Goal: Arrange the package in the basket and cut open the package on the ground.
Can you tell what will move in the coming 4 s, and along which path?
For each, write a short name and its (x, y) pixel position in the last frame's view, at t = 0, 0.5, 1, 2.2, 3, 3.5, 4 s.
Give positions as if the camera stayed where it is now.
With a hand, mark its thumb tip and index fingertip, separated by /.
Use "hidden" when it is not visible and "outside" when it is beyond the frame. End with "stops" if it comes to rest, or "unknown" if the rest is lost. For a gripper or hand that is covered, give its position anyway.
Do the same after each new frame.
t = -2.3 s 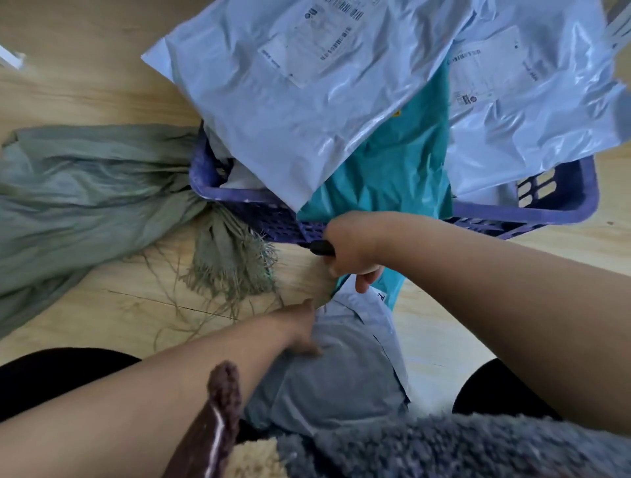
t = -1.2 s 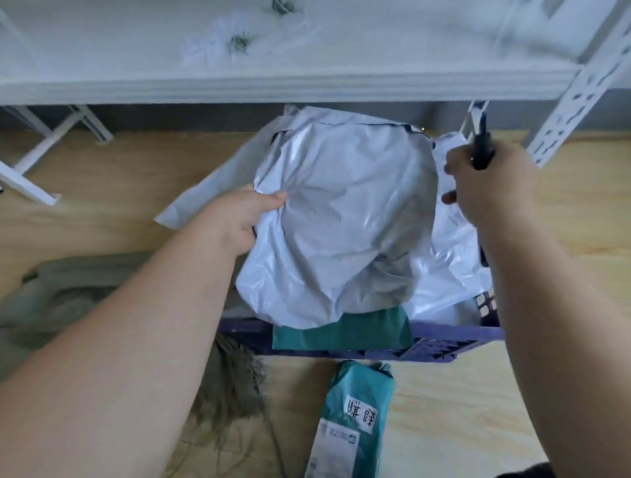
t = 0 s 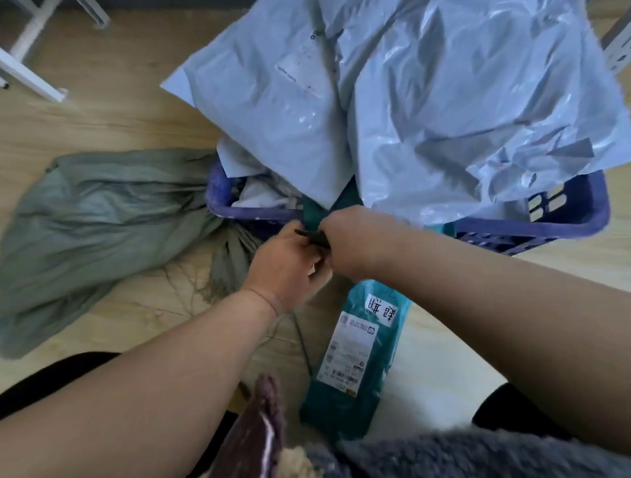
teal package with white labels: (353, 357) (356, 359) (353, 360) (198, 282) (347, 68) (340, 37) (340, 37)
green woven bag: (113, 232) (113, 232) (113, 232) (113, 232) (113, 232) (113, 232) (76, 224)
black utility knife: (315, 238) (378, 300) (372, 296) (254, 227) (435, 96) (352, 23) (206, 184)
left hand: (330, 258)/(316, 271) (367, 321)/(361, 304) (355, 314)/(357, 307) (159, 221)/(174, 213) (317, 42)/outside (230, 24)/outside (198, 231)/(196, 218)
right hand: (340, 250)/(334, 253) (382, 322)/(383, 316) (379, 314)/(383, 313) (204, 207)/(199, 202) (374, 69)/(376, 20) (333, 49)/(338, 30) (195, 191)/(194, 195)

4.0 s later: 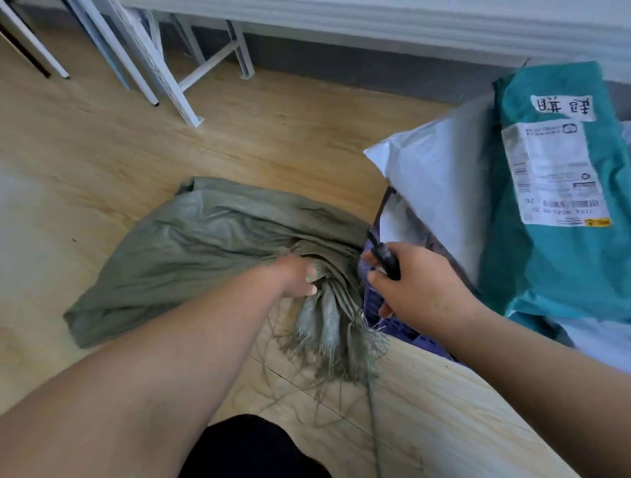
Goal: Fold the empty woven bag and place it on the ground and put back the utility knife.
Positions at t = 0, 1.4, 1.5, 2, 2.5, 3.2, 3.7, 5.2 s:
green woven bag: (222, 251) (231, 192) (209, 113) hidden hidden hidden hidden hidden
black utility knife: (387, 262) (440, 239) (473, 211) hidden hidden hidden hidden hidden
left hand: (316, 285)/(312, 270) (298, 301)/(325, 312) (297, 246)/(359, 254) unknown
right hand: (377, 267)/(368, 267) (422, 265)/(401, 198) (457, 268)/(421, 161) unknown

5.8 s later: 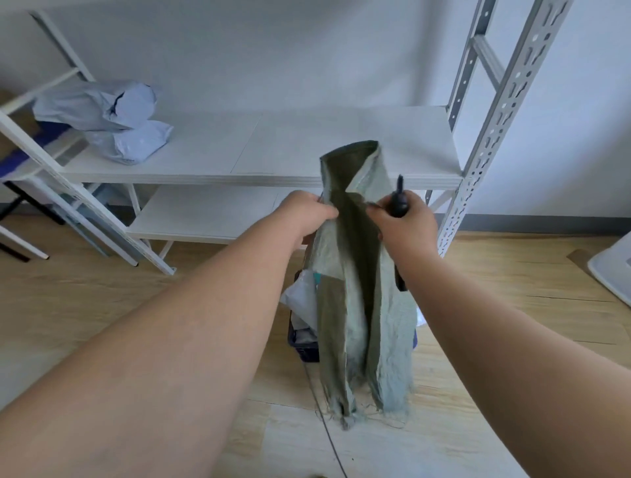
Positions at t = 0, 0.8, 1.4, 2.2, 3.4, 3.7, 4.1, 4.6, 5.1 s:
green woven bag: (360, 286) (343, 308) (366, 307) (345, 332) (342, 315) (326, 325) (332, 318) (337, 322) (333, 297)
black utility knife: (399, 229) (374, 240) (392, 200) (382, 243) (443, 322) (457, 307) (460, 308) (473, 307) (468, 273)
left hand: (340, 214)/(337, 214) (321, 203)/(310, 203) (369, 290)/(343, 271) (356, 233)/(356, 238) (263, 246)/(258, 252) (263, 256)/(241, 258) (258, 265)/(242, 271) (263, 266)/(256, 267) (261, 240)/(253, 233)
right hand: (371, 203)/(381, 205) (341, 231)/(350, 220) (363, 176)/(373, 183) (352, 253)/(367, 240) (408, 286)/(422, 296) (417, 279)/(427, 280) (422, 287)/(431, 276) (435, 286)/(443, 287) (433, 248)/(446, 247)

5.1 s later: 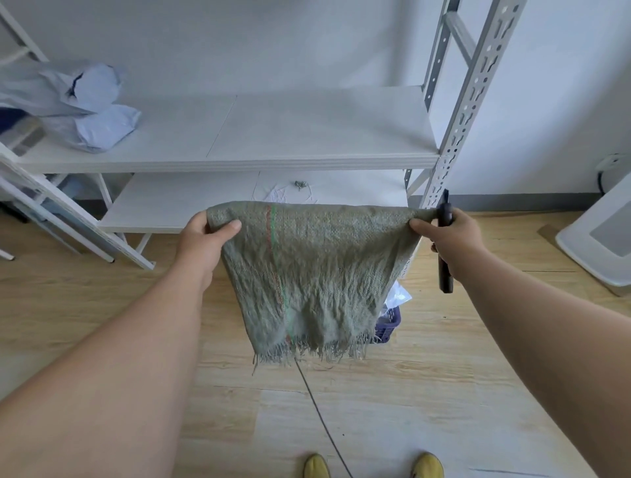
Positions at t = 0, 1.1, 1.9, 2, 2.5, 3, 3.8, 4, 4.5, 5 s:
green woven bag: (315, 274) (378, 273) (355, 290) (351, 288) (370, 249) (500, 240) (600, 196) (617, 163) (576, 161) (570, 128)
black utility knife: (445, 242) (433, 192) (434, 233) (442, 253) (451, 224) outside outside outside outside (606, 134)
left hand: (240, 221)/(232, 214) (345, 258)/(334, 253) (356, 215)/(358, 216) (342, 206)/(346, 207) (352, 208)/(329, 192) (468, 237)/(440, 181) (620, 125)/(581, 148) (595, 165)/(568, 166) (566, 128)/(554, 125) (574, 89)/(559, 117)
right hand: (411, 220)/(424, 219) (399, 177)/(414, 174) (411, 242)/(412, 232) (408, 222)/(404, 225) (420, 208)/(420, 202) (576, 175)/(579, 172) outside outside (611, 133)/(624, 147) (578, 137)/(571, 146)

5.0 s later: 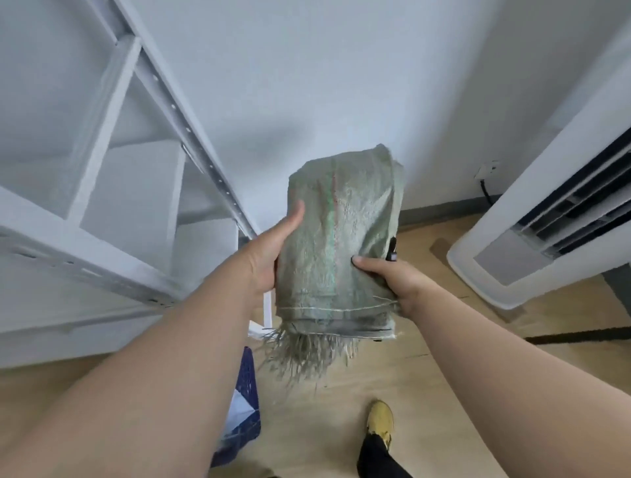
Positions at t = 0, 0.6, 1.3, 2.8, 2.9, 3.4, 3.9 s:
green woven bag: (335, 251) (334, 330) (316, 324) stops
black utility knife: (392, 252) (384, 332) (330, 321) (311, 265) (295, 265) (91, 450) (56, 325)
left hand: (311, 203)/(324, 226) (323, 316)/(318, 303) (273, 346)/(273, 347) (318, 283)/(325, 286) (300, 282)/(312, 284) (94, 466)/(99, 474) (21, 402)/(30, 362)
right hand: (350, 264)/(351, 270) (350, 313)/(362, 318) (332, 334)/(331, 326) (297, 239)/(302, 244) (289, 242)/(289, 258) (112, 427)/(106, 457) (53, 335)/(67, 326)

